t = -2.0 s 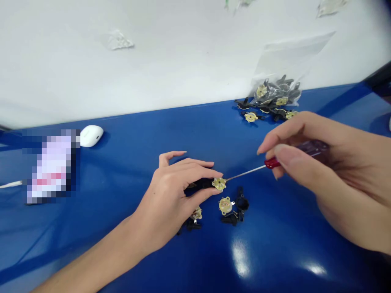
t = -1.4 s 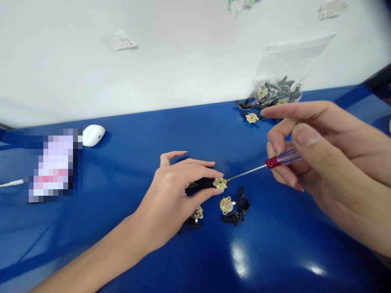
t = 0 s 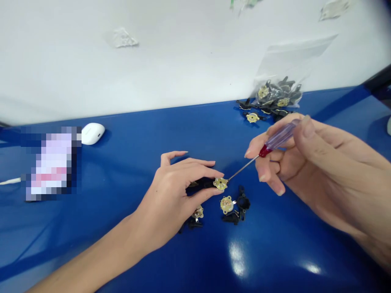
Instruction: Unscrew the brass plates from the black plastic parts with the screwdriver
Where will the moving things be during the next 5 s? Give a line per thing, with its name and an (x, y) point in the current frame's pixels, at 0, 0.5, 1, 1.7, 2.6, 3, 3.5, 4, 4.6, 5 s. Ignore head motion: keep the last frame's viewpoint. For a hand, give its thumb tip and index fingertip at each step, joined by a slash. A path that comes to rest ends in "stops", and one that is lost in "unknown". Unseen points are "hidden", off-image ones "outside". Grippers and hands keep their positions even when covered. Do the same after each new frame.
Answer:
screwdriver with purple and red handle: (266, 150) (300, 149) (246, 174) (244, 176) (238, 180) (236, 181) (237, 182) (240, 179) (253, 186) (261, 188)
right hand: (293, 125)/(272, 147) (317, 118)/(282, 139) (231, 182)/(229, 182) (232, 181)/(234, 187) (237, 178)/(236, 187) (238, 179)/(235, 188) (240, 181)/(238, 189) (238, 180)/(238, 186) (244, 179)/(233, 183) (251, 175)/(226, 171)

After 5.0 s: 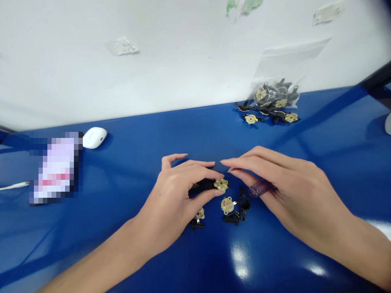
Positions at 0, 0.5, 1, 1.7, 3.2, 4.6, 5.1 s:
screwdriver with purple and red handle: (260, 188) (258, 181) (251, 181) (246, 178) (245, 174) (249, 170) (254, 169)
black plastic part with brass plate: (219, 186) (218, 185) (218, 185) (218, 185) (218, 185) (219, 180) (215, 171)
left hand: (222, 192)/(225, 184) (221, 192)/(225, 183) (223, 192)/(226, 184) (222, 192)/(226, 184) (222, 192)/(225, 183) (225, 188)/(227, 178) (224, 181)/(228, 164)
right hand: (250, 175)/(226, 172) (252, 173)/(234, 176) (247, 178)/(233, 181) (242, 175)/(232, 180) (238, 176)/(235, 179) stops

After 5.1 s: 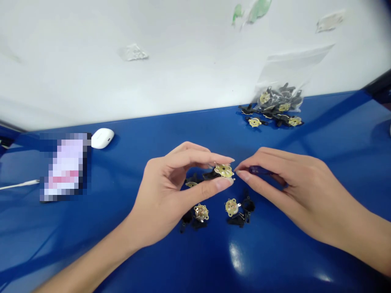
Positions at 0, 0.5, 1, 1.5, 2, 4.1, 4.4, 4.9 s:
screwdriver with purple and red handle: (259, 171) (275, 174) (273, 185) (285, 166) (302, 172) hidden (273, 174) (267, 167)
black plastic part with brass plate: (222, 172) (227, 178) (233, 185) (223, 184) (224, 194) stops
left hand: (231, 182)/(235, 166) (229, 181)/(231, 146) (247, 211)/(250, 168) (234, 196)/(238, 184) (237, 206)/(233, 194) (230, 202)/(229, 194) stops
right hand: (244, 176)/(239, 178) (248, 179)/(238, 166) (240, 192)/(236, 182) (258, 171)/(244, 172) (318, 145)/(279, 155) unknown

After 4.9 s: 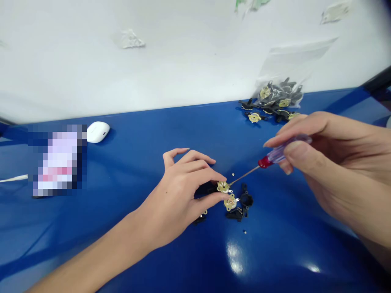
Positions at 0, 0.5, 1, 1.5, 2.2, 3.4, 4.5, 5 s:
screwdriver with purple and red handle: (268, 160) (321, 277) (293, 221) (250, 237) (234, 226) (277, 167) (272, 161) (274, 166)
black plastic part with brass plate: (221, 187) (221, 187) (221, 187) (215, 170) (215, 169) (217, 182) stops
left hand: (230, 197)/(228, 189) (229, 198)/(226, 189) (229, 196)/(227, 188) (225, 178)/(223, 169) (223, 176)/(221, 170) (223, 191)/(220, 183) stops
right hand: (274, 148)/(271, 148) (247, 253)/(274, 263) (263, 257)/(247, 260) (227, 218)/(214, 222) (219, 210)/(206, 219) (289, 139)/(270, 164) (271, 134)/(264, 157) (270, 141)/(261, 164)

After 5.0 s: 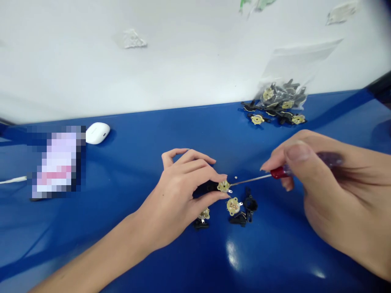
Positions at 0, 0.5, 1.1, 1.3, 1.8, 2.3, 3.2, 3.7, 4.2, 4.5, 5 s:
screwdriver with purple and red handle: (281, 172) (277, 161) (278, 164) (281, 165) (282, 166) (281, 163) (278, 159) (290, 154) (286, 164) (283, 169) (280, 177)
right hand: (277, 145)/(267, 169) (280, 152)/(267, 156) (276, 153)/(266, 146) (275, 152)/(266, 152) (273, 156)/(270, 148) (278, 152)/(275, 150) (278, 142)/(271, 159) (287, 136)/(285, 152) unknown

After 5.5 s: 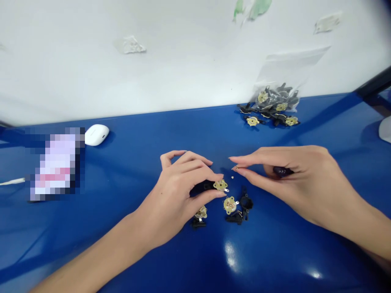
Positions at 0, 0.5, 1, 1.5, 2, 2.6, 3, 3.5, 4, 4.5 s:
screwdriver with purple and red handle: (281, 172) (282, 171) (276, 170) (270, 169) (264, 171) (260, 170) (260, 169) (259, 171) (258, 170) (261, 178)
right hand: (239, 173)/(231, 168) (239, 171)/(237, 173) (243, 168)/(233, 169) (240, 169)/(236, 171) (240, 168)/(235, 172) (240, 168)/(234, 174) (241, 169)/(235, 174) (240, 171)/(236, 178) (240, 173)/(235, 176) (235, 187)/(231, 186)

